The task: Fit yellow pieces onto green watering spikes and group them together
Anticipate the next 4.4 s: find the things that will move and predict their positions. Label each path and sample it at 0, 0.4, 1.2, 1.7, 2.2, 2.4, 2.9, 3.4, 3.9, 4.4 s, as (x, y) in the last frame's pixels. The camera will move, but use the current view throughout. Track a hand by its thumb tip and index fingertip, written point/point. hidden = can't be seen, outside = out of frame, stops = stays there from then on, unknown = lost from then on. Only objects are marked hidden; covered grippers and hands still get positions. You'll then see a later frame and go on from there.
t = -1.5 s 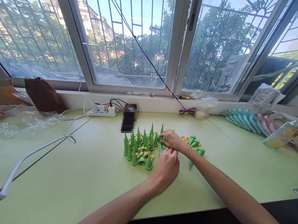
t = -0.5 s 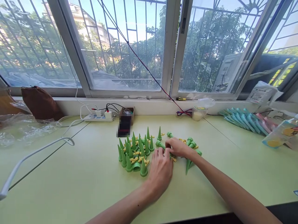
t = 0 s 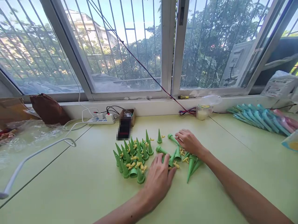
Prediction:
green watering spike: (173, 139) (173, 139) (173, 139) (173, 139) (173, 139) (173, 139) (173, 139) (173, 135) (166, 151) (165, 149)
green watering spike with yellow valve: (172, 159) (172, 159) (172, 159) (172, 159) (174, 159) (173, 157) (165, 162) hidden hidden hidden
left hand: (173, 166)/(171, 158) (176, 168)/(174, 159) (157, 165)/(170, 157) (161, 160)/(168, 162) (175, 171)/(178, 171) (173, 167)/(177, 167) (164, 163)/(165, 162) (159, 164)/(162, 163) (164, 153)/(166, 148) (166, 153)/(167, 155)
right hand: (176, 137)/(176, 140) (174, 144)/(170, 141) (175, 145)/(174, 147) (176, 144)/(175, 148) (177, 144)/(175, 146) (177, 144)/(174, 146) (180, 143)/(176, 144) (178, 137)/(175, 137) (173, 150)/(166, 152) (184, 133)/(183, 135)

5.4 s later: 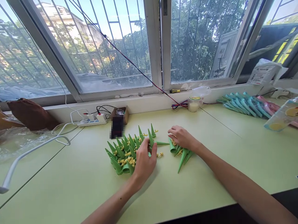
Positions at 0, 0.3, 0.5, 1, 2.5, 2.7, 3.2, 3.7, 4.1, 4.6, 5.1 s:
green watering spike: (151, 139) (161, 149) (165, 152) (168, 154) (167, 154) (161, 145) (154, 144) (154, 141) (154, 142) (154, 141) (154, 144)
small yellow valve piece: hidden hidden hidden hidden hidden (170, 130) (161, 139) (159, 142) (160, 144) (159, 146) (158, 149)
left hand: (156, 143)/(155, 146) (163, 152)/(163, 153) (165, 155)/(167, 156) (167, 158)/(169, 159) (170, 157)/(170, 161) (166, 149)/(164, 156) (155, 141)/(159, 142) (162, 146)/(161, 139) (163, 146)/(162, 142) (162, 146)/(160, 145) (162, 148)/(158, 146)
right hand: (169, 135)/(169, 137) (174, 133)/(173, 136) (173, 135)/(172, 138) (173, 135)/(171, 136) (172, 132)/(171, 134) (170, 131)/(170, 133) (165, 141)/(159, 142) (167, 142)/(158, 141) (165, 141)/(160, 142) (163, 145)/(161, 149) (161, 146)/(161, 151)

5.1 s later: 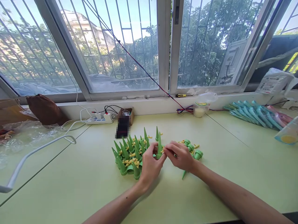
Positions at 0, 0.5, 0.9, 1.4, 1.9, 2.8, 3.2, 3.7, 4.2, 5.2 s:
left hand: (167, 151)/(162, 149) (166, 150)/(163, 144) (165, 150)/(161, 144) (165, 150)/(160, 145) (163, 148)/(158, 143) (161, 149)/(158, 143) (161, 151)/(160, 144) (161, 151)/(161, 143) (160, 150)/(159, 140) (163, 150)/(163, 142)
right hand: (166, 149)/(166, 153) (168, 147)/(167, 150) (168, 145)/(167, 149) (167, 145)/(168, 150) (166, 145)/(167, 150) (165, 148)/(166, 152) (165, 148)/(169, 156) (166, 147)/(168, 153) (165, 150)/(163, 149) (168, 145)/(173, 154)

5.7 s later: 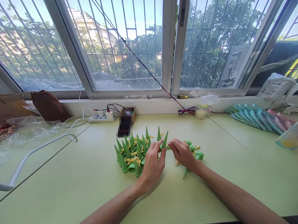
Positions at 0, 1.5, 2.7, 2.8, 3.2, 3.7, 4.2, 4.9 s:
green watering spike: (164, 142) (167, 152) (170, 144) (167, 146) (166, 147) (169, 148) (168, 142) (168, 145)
left hand: (164, 148)/(165, 141) (167, 148)/(164, 157) (164, 144)/(168, 160) (164, 143)/(169, 160) (163, 143)/(169, 161) (170, 149)/(169, 153) (169, 147)/(169, 148) (167, 151)/(172, 148)
right hand: (170, 144)/(171, 150) (172, 144)/(170, 150) (176, 141)/(174, 148) (174, 143)/(172, 149) (173, 144)/(172, 151) (174, 143)/(174, 150) stops

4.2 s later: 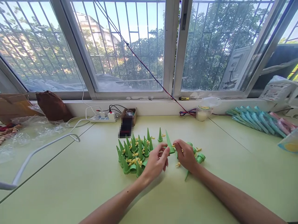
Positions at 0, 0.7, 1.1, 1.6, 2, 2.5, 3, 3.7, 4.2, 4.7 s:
green watering spike: (169, 144) (170, 146) (170, 146) (173, 150) (168, 147) (165, 145) (164, 144) (165, 143) (165, 142) (168, 144)
left hand: (171, 148)/(170, 149) (169, 152)/(173, 149) (169, 151)/(173, 147) (164, 153)/(172, 147) (166, 149)/(171, 146) (164, 148)/(168, 151) (165, 148)/(166, 155) (165, 148)/(167, 153) (165, 147)/(168, 149) (169, 153)/(167, 142)
right hand: (176, 143)/(175, 150) (174, 143)/(175, 152) (173, 143)/(175, 153) (170, 142)/(175, 152) (171, 142)/(174, 151) (170, 145)/(172, 155) (168, 149)/(174, 156) (168, 149)/(174, 156) (168, 148)/(175, 156) (174, 140)/(175, 150)

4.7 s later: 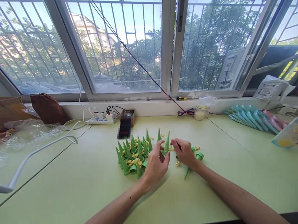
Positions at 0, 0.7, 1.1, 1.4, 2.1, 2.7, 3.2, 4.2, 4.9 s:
green watering spike: (167, 144) (167, 155) (166, 154) (167, 153) (167, 158) (172, 160) (172, 160) (171, 161) (166, 143)
small yellow valve piece: (171, 149) hidden hidden hidden hidden (175, 164) (175, 164) (175, 165) (170, 149)
left hand: (168, 153)/(166, 142) (170, 162)/(171, 165) (170, 159)/(171, 162) (172, 162)/(174, 167) (169, 158)/(172, 160) (167, 155)/(171, 154) (167, 156)/(169, 158) (171, 166)/(174, 162) (167, 149)/(168, 148)
right hand: (173, 140)/(174, 149) (171, 141)/(176, 150) (177, 155)/(175, 156) (180, 160)/(182, 165) (173, 154)/(174, 158) (171, 152)/(170, 156) (174, 146)/(174, 149) (174, 147)/(174, 150) (174, 147)/(171, 149)

